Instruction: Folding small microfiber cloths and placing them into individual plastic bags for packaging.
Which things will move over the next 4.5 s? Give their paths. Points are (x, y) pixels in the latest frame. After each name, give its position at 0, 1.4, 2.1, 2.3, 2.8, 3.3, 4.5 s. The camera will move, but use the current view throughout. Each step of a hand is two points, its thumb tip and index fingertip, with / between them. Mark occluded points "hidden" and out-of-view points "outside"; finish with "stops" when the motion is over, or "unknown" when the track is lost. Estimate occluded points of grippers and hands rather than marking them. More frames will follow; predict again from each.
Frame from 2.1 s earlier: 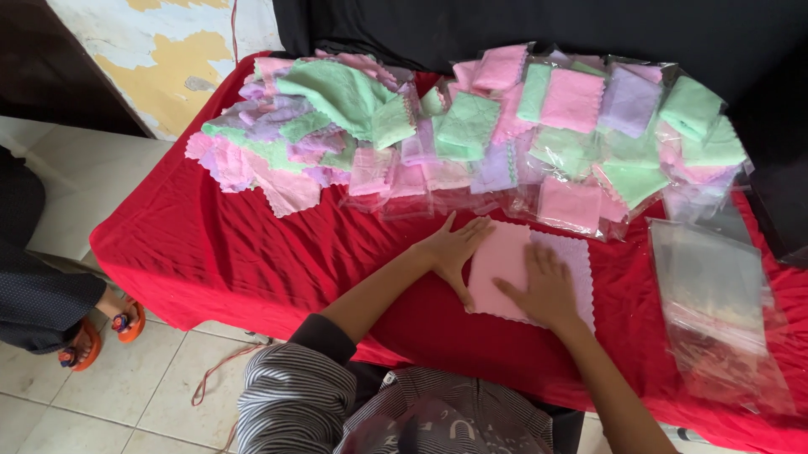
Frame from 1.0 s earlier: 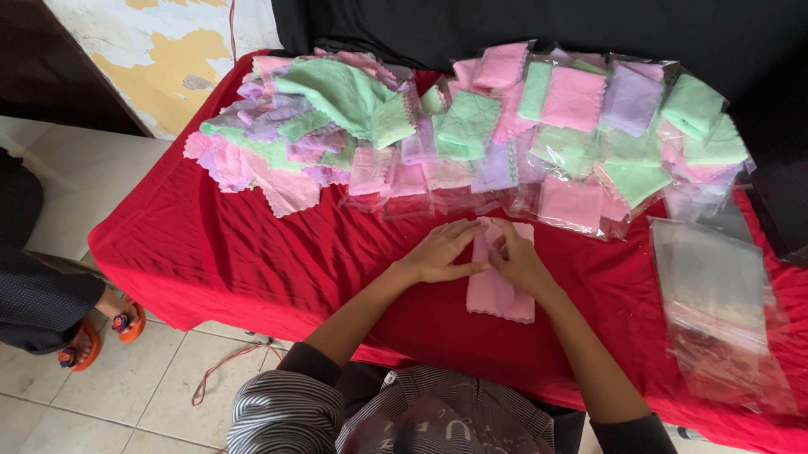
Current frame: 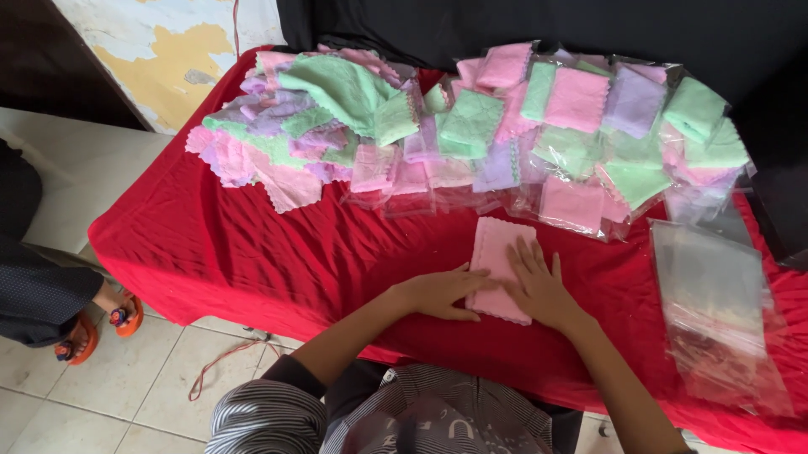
pink microfiber cloth: (501, 270) (498, 252) (497, 255) (498, 255) (495, 266) stops
left hand: (480, 320)/(501, 288) (481, 256)/(470, 222) (489, 282)/(497, 257) (477, 278)/(489, 250) (479, 248)/(481, 228) (496, 277)/(510, 255) (490, 225)/(499, 204)
right hand: (502, 282)/(504, 248) (515, 252)/(523, 254) (493, 279)/(497, 240) (507, 283)/(511, 243) (515, 250)/(524, 240) (623, 262)/(640, 258) (518, 262)/(552, 243)

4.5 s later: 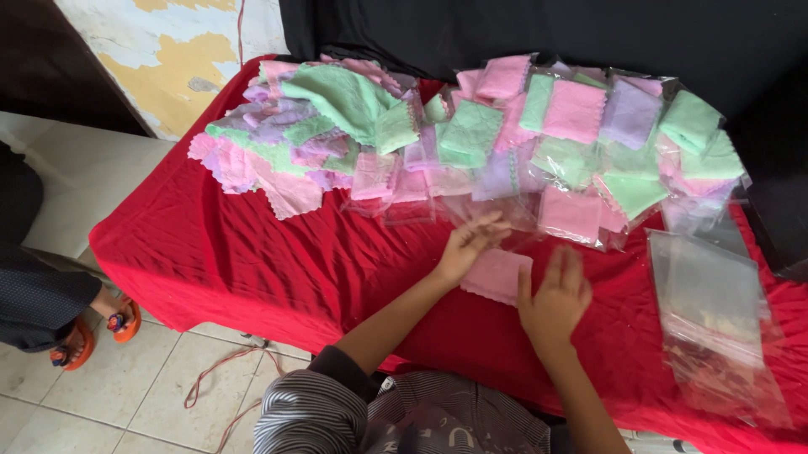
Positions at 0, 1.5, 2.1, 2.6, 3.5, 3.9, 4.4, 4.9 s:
pink microfiber cloth: (496, 275) (515, 269) (504, 247) (502, 242) (481, 209) (507, 232) (507, 124) (500, 118)
clear plastic bag: (495, 230) (505, 222) (488, 219) (480, 219) (487, 222) (505, 248) (503, 140) (499, 133)
left hand: (494, 233)/(503, 212) (500, 250)/(502, 214) (488, 232)/(480, 206) (494, 233)/(493, 216) (504, 241)/(504, 235) (507, 271)/(508, 252) (495, 153)/(467, 118) (502, 137)/(498, 116)
right hand: (521, 270)/(556, 252) (527, 255)/(546, 242) (526, 270)/(538, 252) (522, 257)/(526, 239) (520, 251)/(517, 236) (529, 258)/(537, 244) (548, 252)/(555, 236) (545, 252)/(549, 235)

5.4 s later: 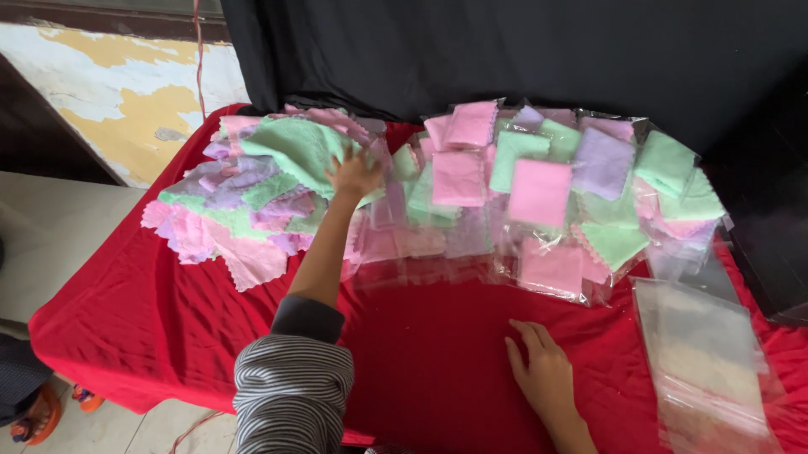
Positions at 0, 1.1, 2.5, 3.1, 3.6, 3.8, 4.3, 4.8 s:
green and lavender microfiber cloth: (304, 150) (308, 147) (483, 320) (471, 346) (466, 366) stops
left hand: (384, 160)/(375, 145) (319, 134)/(307, 126) (418, 297)/(422, 284) (392, 373)/(408, 378) (473, 364)/(480, 343) (458, 358)/(462, 325) (464, 363)/(467, 330) (431, 336)/(428, 309)
right hand: (510, 342)/(512, 322) (504, 344)/(507, 325) (547, 312)/(529, 297) (557, 413)/(527, 394) (478, 353)/(479, 324) (493, 349)/(502, 319) (478, 354)/(482, 329) (524, 354)/(526, 333)

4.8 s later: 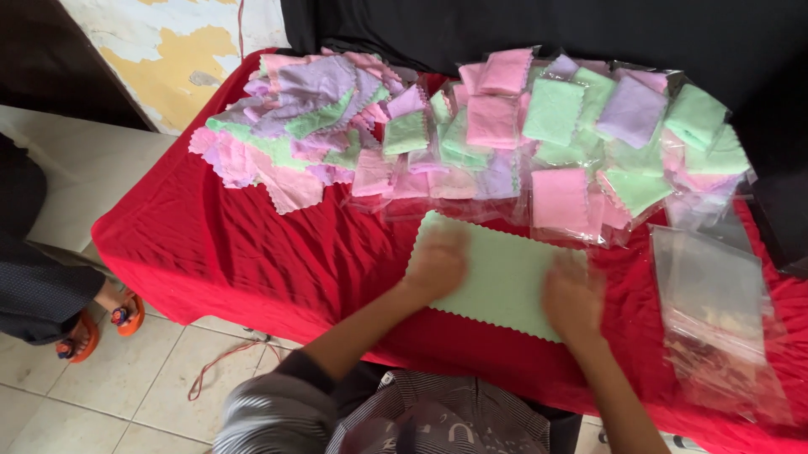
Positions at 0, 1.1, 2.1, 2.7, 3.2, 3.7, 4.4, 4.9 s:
green and lavender microfiber cloth: (497, 274) (497, 274) (500, 292) (502, 291) (502, 291) (502, 291) (505, 288) (505, 279)
bagged pink cloth: (559, 199) (559, 199) (559, 199) (560, 215) (596, 78) (593, 89) stops
left hand: (461, 257)/(460, 233) (426, 312)/(437, 267) (432, 227)/(437, 210) (463, 288)/(470, 267) (462, 290)/(474, 267) (493, 293)/(502, 263) (443, 238)/(440, 229) (436, 266)/(433, 237)
right hand: (546, 278)/(548, 261) (550, 342)/(564, 290) (598, 260)/(600, 254) (584, 232)/(588, 223) (643, 94)/(653, 97) (493, 284)/(497, 255) (577, 265)/(580, 255) (512, 262)/(500, 252)

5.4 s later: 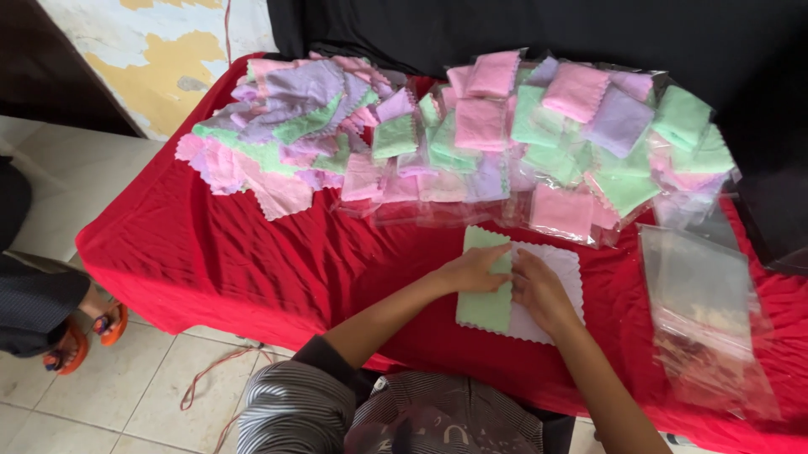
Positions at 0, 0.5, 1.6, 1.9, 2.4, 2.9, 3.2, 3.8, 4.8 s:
green and lavender microfiber cloth: (518, 286) (519, 290) (496, 285) (488, 286) (490, 286) (488, 287) (490, 286) (489, 276) (487, 266)
left hand: (508, 282)/(513, 249) (472, 320)/(485, 243) (477, 261)/(477, 256) (480, 273)/(468, 248) (477, 318)/(477, 255) (457, 330)/(480, 253) (456, 304)/(476, 295) (465, 328)/(473, 288) (479, 289)/(491, 268)
right hand: (521, 263)/(522, 251) (481, 277)/(482, 256) (499, 258)/(509, 229) (479, 260)/(481, 235) (477, 279)/(489, 246) (497, 366)/(503, 283) (536, 305)/(512, 283) (506, 295)/(499, 286) (476, 293)/(479, 252)

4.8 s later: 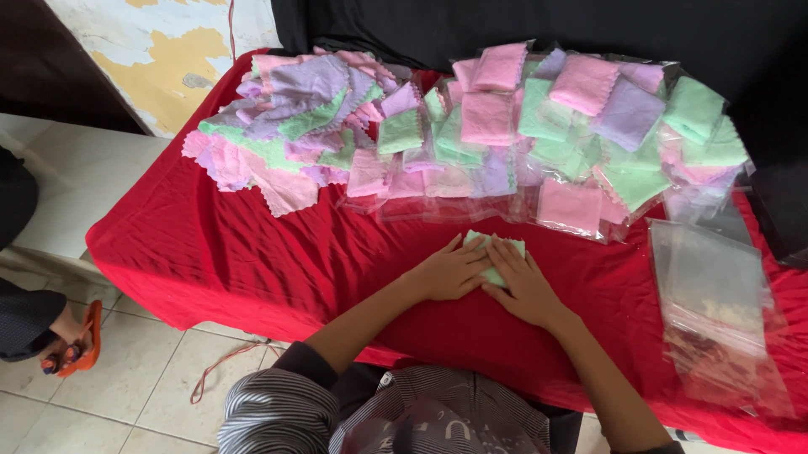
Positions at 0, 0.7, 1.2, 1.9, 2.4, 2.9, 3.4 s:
green and lavender microfiber cloth: (494, 259) (493, 268) (495, 270) (495, 270) (495, 270) (499, 262) (522, 268)
clear plastic bag: hidden hidden hidden (659, 273) (486, 229) (474, 209) (462, 208)
left hand: (485, 283)/(497, 262) (477, 249)/(471, 231) (493, 281)/(508, 260) (503, 273)/(508, 254) (488, 227)/(499, 209) (480, 220)/(486, 210) (480, 220)/(484, 204)
right hand: (483, 286)/(485, 245) (516, 255)/(522, 241) (632, 272)/(654, 269) (652, 266)/(645, 273) (518, 252)/(532, 232) (512, 267)/(537, 252) (535, 254)/(544, 246)

